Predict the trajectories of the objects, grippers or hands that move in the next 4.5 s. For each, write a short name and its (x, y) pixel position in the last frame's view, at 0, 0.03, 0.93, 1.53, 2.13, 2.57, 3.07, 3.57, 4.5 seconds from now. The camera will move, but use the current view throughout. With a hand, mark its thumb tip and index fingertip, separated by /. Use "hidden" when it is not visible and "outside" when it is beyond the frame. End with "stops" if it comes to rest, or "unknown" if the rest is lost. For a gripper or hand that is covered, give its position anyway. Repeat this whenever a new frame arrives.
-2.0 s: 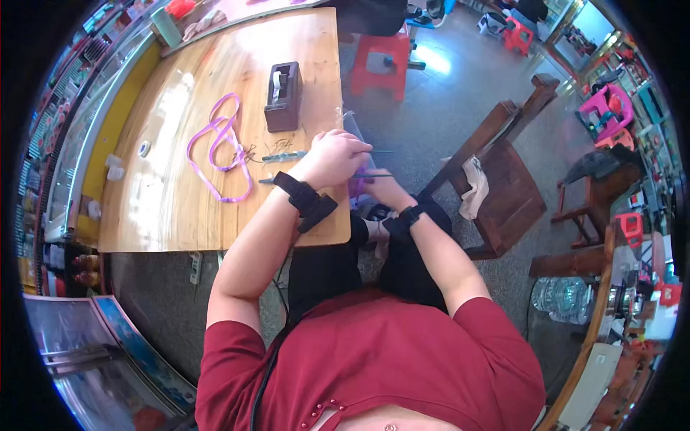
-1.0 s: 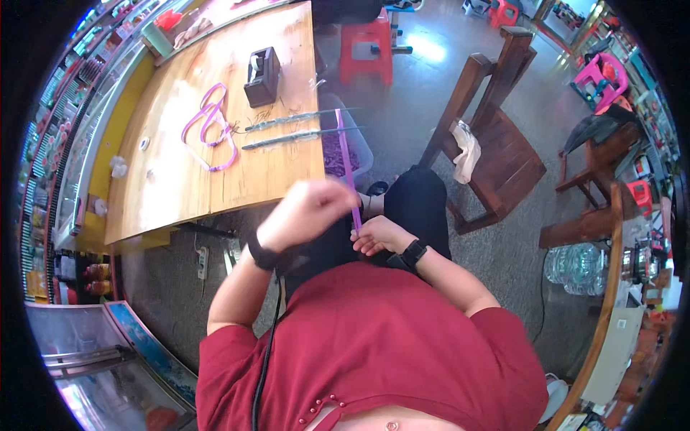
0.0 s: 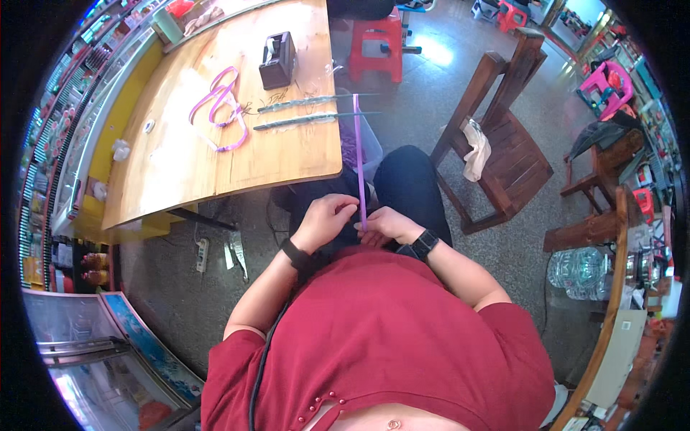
purple ribbon loop: (360, 162) (360, 163) (364, 166) (366, 171) (364, 171) (358, 171) (364, 172) (358, 161) (351, 75)
left hand: (355, 209)/(356, 204) (355, 209)/(356, 204) (372, 210)/(366, 214) (372, 223)/(372, 225) (371, 258)/(368, 252) (368, 255)/(366, 250) (371, 264)/(372, 254) (346, 275)/(368, 236) (344, 63)/(345, 62)
right hand: (356, 225)/(361, 236) (357, 225)/(361, 236) (366, 140)/(356, 144) (356, 120)/(354, 128) (356, 126)/(351, 130) (348, 126)/(343, 131) (355, 125)/(351, 132) (374, 155)/(365, 131) (344, 39)/(344, 33)

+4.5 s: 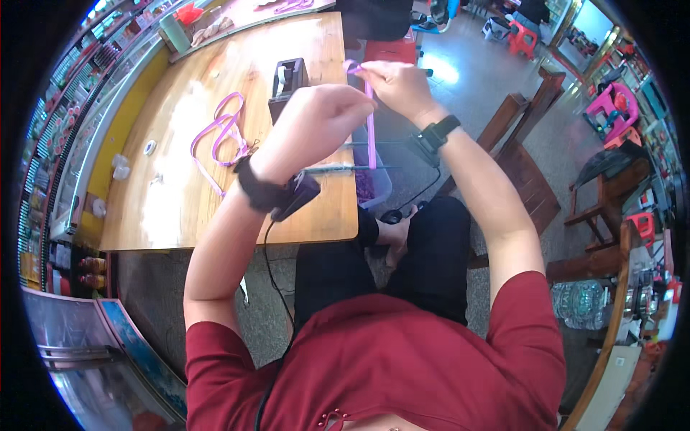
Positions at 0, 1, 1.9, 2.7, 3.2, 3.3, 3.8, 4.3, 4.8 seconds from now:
purple ribbon loop: (370, 121) (372, 160) (373, 191) (378, 136) (373, 144) (372, 144) (372, 150) (372, 158) (373, 157)
left hand: (366, 114)/(366, 109) (369, 141)/(368, 139) (368, 141)/(367, 139) (366, 139)/(365, 138) (363, 139)/(360, 136) (363, 138)/(359, 136) (366, 131)/(362, 130) (369, 140)/(363, 139) (369, 140)/(362, 139)
right hand: (362, 74)/(363, 66) (377, 178)/(375, 180) (377, 245)/(375, 242) (387, 139)/(379, 120) (372, 116)/(370, 112) (372, 115)/(369, 112) (372, 125)/(368, 122) (374, 168)/(367, 155) (370, 172)/(363, 177)

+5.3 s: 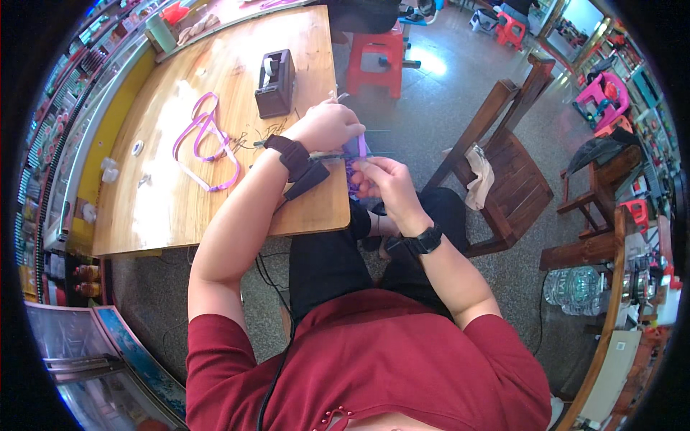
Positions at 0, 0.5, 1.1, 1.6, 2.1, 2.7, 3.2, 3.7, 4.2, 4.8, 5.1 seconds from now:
piece of clear tape: hidden hidden hidden hidden (274, 81) (269, 83) (297, 115) (359, 135) (360, 140) (361, 132) hidden
left hand: (359, 130)/(351, 130) (356, 124)/(347, 125) (362, 158)/(359, 175) (359, 151)/(357, 168) (365, 158)/(362, 175) (366, 160)/(362, 181) (364, 158)/(366, 171) stops
right hand: (362, 163)/(353, 167) (363, 165)/(353, 169) (365, 164)/(355, 169) (366, 157)/(358, 163) (277, 74)/(282, 80) (270, 81)/(275, 88) (299, 111)/(305, 119) (364, 135)/(371, 139) (364, 143)/(377, 139) (367, 130)/(374, 125) (363, 141)/(357, 139)

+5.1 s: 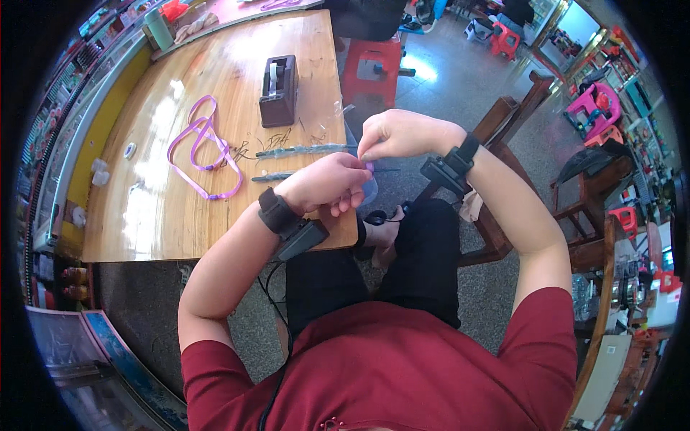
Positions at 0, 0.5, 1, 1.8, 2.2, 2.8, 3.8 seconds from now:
right hand: (370, 155)/(363, 153) (366, 161)/(362, 165) (392, 139)/(379, 158) (385, 158)/(382, 157) (372, 160)/(370, 157) (365, 157)/(355, 157) (375, 149)/(363, 157)

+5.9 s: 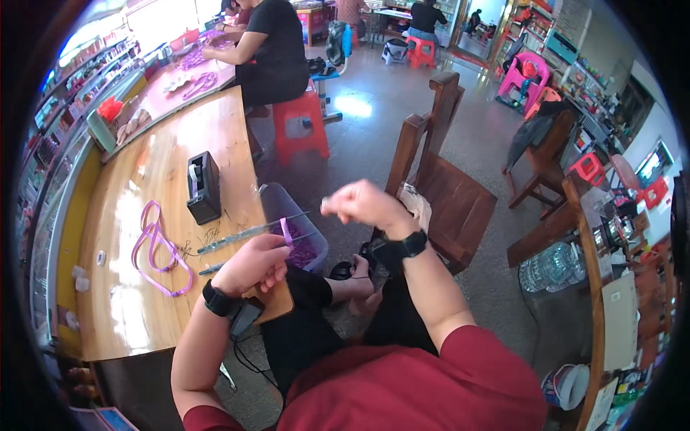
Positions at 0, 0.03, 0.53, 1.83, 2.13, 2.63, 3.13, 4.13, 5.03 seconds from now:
purple ribbon loop: (286, 231) (286, 231) (287, 227) (293, 233) (345, 225) (326, 283) (318, 261) (331, 267) hidden
purple ribbon loop: (156, 235) (156, 235) (156, 235) (156, 235) (156, 235) (156, 235) (156, 235) (156, 235) (135, 235)
left hand: (286, 250)/(290, 247) (287, 250)/(290, 247) (290, 244)/(293, 247) (289, 244)/(293, 250) (290, 238)/(297, 230) (305, 276)/(309, 269) (313, 269)/(312, 257) (259, 291)/(257, 285) (121, 214)/(121, 209)
right hand: (320, 206)/(316, 202) (322, 193)/(318, 185) (311, 215)/(306, 224) (295, 213)/(289, 225) (345, 211)/(333, 219) (312, 270)/(305, 281) (331, 252)/(323, 251) (338, 258)/(333, 257) (345, 254)/(338, 248)

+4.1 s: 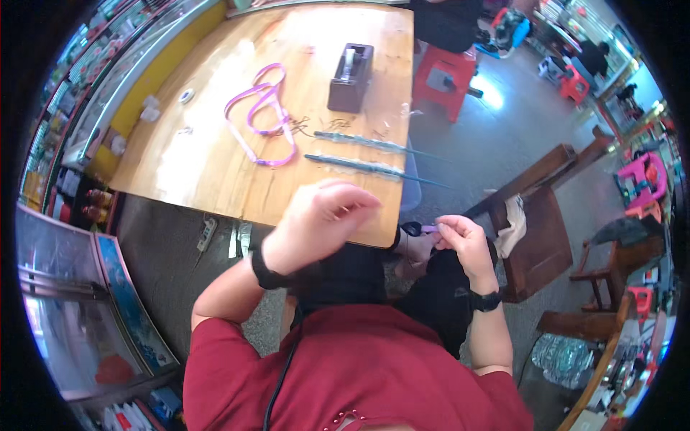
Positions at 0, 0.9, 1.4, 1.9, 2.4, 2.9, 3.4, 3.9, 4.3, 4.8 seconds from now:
purple ribbon loop: (267, 99) (253, 83) (445, 218) (461, 228) (473, 240) (438, 169) (416, 171) (409, 201) (402, 221) (407, 224)
left hand: (367, 211)/(370, 204) (252, 52)/(252, 50) (440, 215)/(443, 204) (449, 230)/(446, 228) (445, 258)/(447, 249) (428, 145)/(428, 142) (419, 161)/(422, 155) (421, 159)/(420, 151) (428, 190)/(435, 178) (399, 279)/(401, 272)
right hand: (442, 224)/(437, 220) (455, 226)/(449, 216) (445, 231)/(460, 194) (488, 221)/(484, 210) (483, 191)/(480, 180) (449, 159)/(445, 150) (416, 170)/(413, 159) (402, 232)/(391, 239) (393, 268)/(393, 274) (393, 292)/(394, 299)

